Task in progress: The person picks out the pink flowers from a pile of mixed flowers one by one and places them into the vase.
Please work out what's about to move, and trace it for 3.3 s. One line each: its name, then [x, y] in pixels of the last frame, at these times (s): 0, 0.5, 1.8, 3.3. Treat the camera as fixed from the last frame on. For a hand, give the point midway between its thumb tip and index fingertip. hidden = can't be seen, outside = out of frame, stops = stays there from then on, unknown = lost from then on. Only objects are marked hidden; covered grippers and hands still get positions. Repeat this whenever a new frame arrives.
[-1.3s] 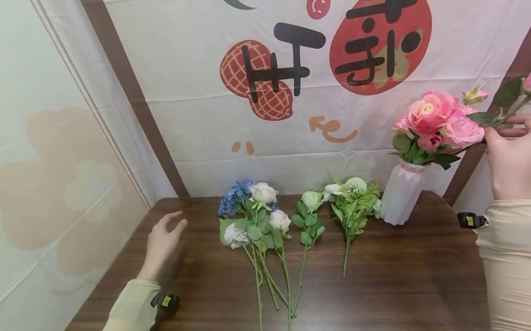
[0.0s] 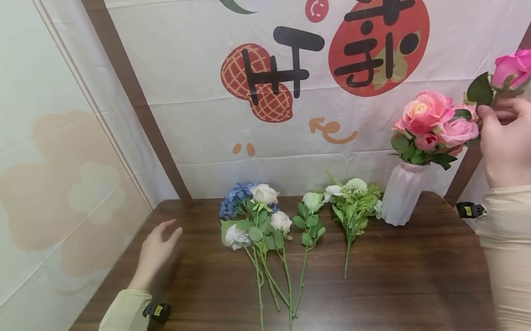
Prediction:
hot pink rose with leafy stem: [509, 81] [514, 81] [466, 79] [496, 85]
right hand: [475, 104] [476, 105] [444, 103] [462, 112]

